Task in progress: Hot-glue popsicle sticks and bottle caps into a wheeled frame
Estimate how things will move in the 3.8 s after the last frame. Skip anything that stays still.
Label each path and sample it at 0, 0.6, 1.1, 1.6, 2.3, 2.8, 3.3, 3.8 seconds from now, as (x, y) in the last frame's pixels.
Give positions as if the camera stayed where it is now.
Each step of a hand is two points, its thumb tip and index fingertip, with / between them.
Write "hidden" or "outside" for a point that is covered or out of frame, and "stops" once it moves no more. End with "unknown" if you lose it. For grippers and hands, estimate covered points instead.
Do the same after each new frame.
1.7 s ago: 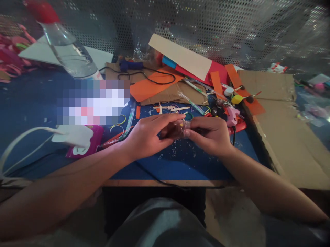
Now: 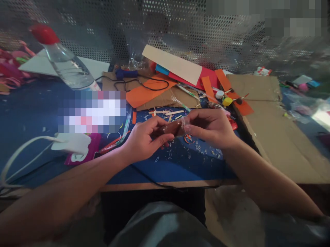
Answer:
left hand: (175, 138)/(169, 130) (174, 134)/(179, 124) (171, 135)/(180, 127) (169, 131)/(175, 127) (170, 132)/(176, 129) (170, 131)/(178, 124) stops
right hand: (182, 130)/(183, 128) (184, 131)/(181, 125) (179, 134)/(179, 134) (204, 108)/(199, 102) (185, 137)/(177, 127) (191, 128)/(189, 128) (201, 108)/(193, 103) (194, 117)/(191, 106)

